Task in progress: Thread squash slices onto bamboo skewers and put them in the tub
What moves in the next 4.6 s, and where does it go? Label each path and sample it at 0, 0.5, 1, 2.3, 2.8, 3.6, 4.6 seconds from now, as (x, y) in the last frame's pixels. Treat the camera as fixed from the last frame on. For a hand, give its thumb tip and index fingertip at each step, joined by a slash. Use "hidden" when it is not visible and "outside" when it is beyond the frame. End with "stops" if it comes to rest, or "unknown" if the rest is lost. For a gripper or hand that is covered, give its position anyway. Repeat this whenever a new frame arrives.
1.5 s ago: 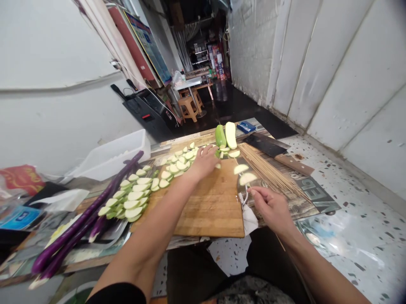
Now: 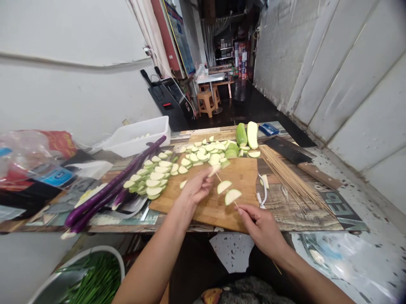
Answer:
bamboo skewer with squash slices: (235, 202) (235, 202) (234, 201) (234, 200) (235, 200) (234, 193) (234, 197)
right hand: (241, 210)/(233, 211) (241, 211)/(234, 211) (239, 211)/(233, 211) (239, 209)/(231, 206) (240, 208)/(232, 206) (238, 200)/(230, 201) (237, 201)/(231, 205)

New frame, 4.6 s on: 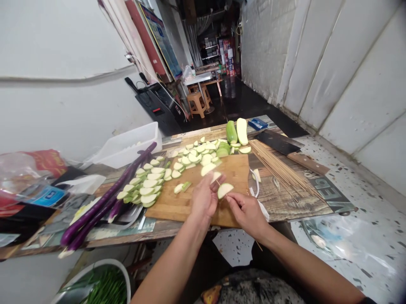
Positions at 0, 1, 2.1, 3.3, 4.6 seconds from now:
bamboo skewer with squash slices: (226, 195) (227, 193) (253, 185) (231, 200) (230, 200)
half-moon squash slice: (209, 168) (213, 172) (240, 167) (217, 183) (217, 184)
left hand: (214, 174)/(216, 173) (209, 169)/(213, 168) (222, 164)/(221, 162) (204, 167)/(205, 166) (208, 169)/(209, 168)
right hand: (229, 198)/(224, 203) (231, 198)/(225, 202) (255, 191)/(246, 190) (235, 205)/(228, 207) (234, 204)/(229, 209)

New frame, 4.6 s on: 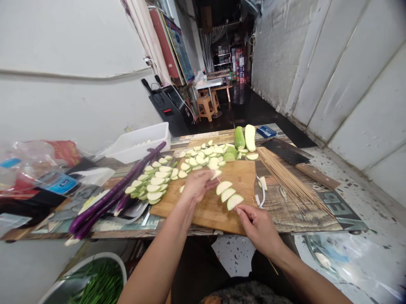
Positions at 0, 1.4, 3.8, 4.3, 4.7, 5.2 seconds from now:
bamboo skewer with squash slices: (236, 205) (236, 202) (140, 144) stops
left hand: (215, 172)/(216, 171) (223, 172)/(225, 174) unknown
right hand: (239, 209)/(233, 214) (240, 208)/(233, 211) (161, 128)/(166, 130) (292, 169)/(293, 172) (290, 170)/(291, 173) (296, 156)/(294, 160)

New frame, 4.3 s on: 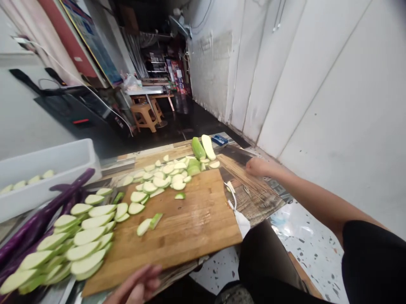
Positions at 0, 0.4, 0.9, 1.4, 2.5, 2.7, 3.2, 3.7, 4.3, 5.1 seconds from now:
bamboo skewer: hidden hidden (246, 156) (257, 164) (241, 209) (238, 211) (236, 213) (230, 230) stops
half-moon squash slice: hidden hidden hidden hidden (199, 192) (198, 193) (191, 190) (185, 199) stops
right hand: (248, 169)/(249, 171) (247, 170)/(247, 172) (249, 158)/(248, 162) (258, 165)/(257, 166) (239, 206)/(232, 205) (236, 210)/(229, 209) (235, 213)/(228, 212) (224, 229)/(214, 222) stops

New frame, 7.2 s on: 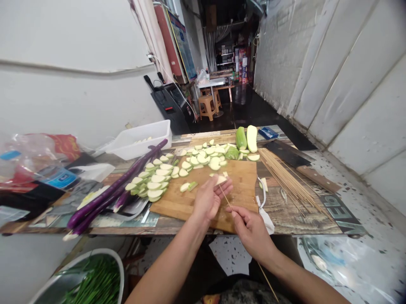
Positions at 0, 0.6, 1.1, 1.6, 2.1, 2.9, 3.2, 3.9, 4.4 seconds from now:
bamboo skewer: (244, 235) (243, 227) (240, 217) (254, 203) (266, 194) (262, 196) (261, 197) (284, 197) (262, 209)
half-moon squash slice: (221, 180) (226, 184) (229, 188) (248, 185) (259, 184) (257, 185) (257, 186) (279, 184) (258, 196)
half-moon squash slice: (225, 174) (225, 174) (225, 174) (228, 176) (229, 177) (233, 180) (233, 180) (234, 179) (237, 163)
half-moon squash slice: (212, 175) (212, 175) (212, 175) (212, 175) (215, 174) (219, 173) (217, 176) (222, 171) (225, 168)
left hand: (218, 175)/(222, 176) (223, 178)/(227, 181) (224, 181)/(229, 182) (232, 181)/(233, 174) (232, 183)/(231, 175) (224, 176)/(226, 168) (218, 172)/(218, 171) (238, 183)/(231, 184) (231, 172)/(225, 172)
right hand: (233, 213)/(224, 210) (232, 208)/(223, 204) (233, 205)/(226, 205) (250, 198)/(244, 196) (269, 195)/(263, 198) (267, 196)/(260, 197) (265, 196)/(257, 198) (287, 196)/(278, 196) (265, 209)/(257, 209)

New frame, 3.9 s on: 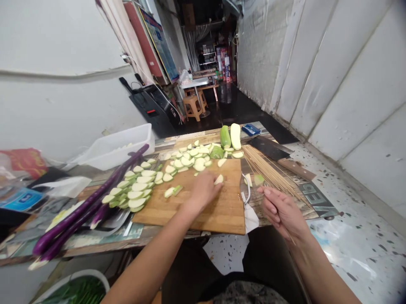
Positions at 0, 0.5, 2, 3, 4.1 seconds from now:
bamboo skewer: (263, 191) (245, 205) (230, 219) stops
half-moon squash slice: (258, 179) (240, 193) (222, 206) stops
half-moon squash slice: (219, 179) (221, 162) stops
left hand: (223, 182)/(216, 184) (213, 172)/(208, 173) (197, 173)/(197, 169) (196, 173)/(196, 170) (198, 171)/(199, 172)
right hand: (265, 190)/(259, 191) (246, 205)/(241, 206) (229, 218)/(222, 217) (230, 219)/(222, 217) (224, 214)/(220, 223)

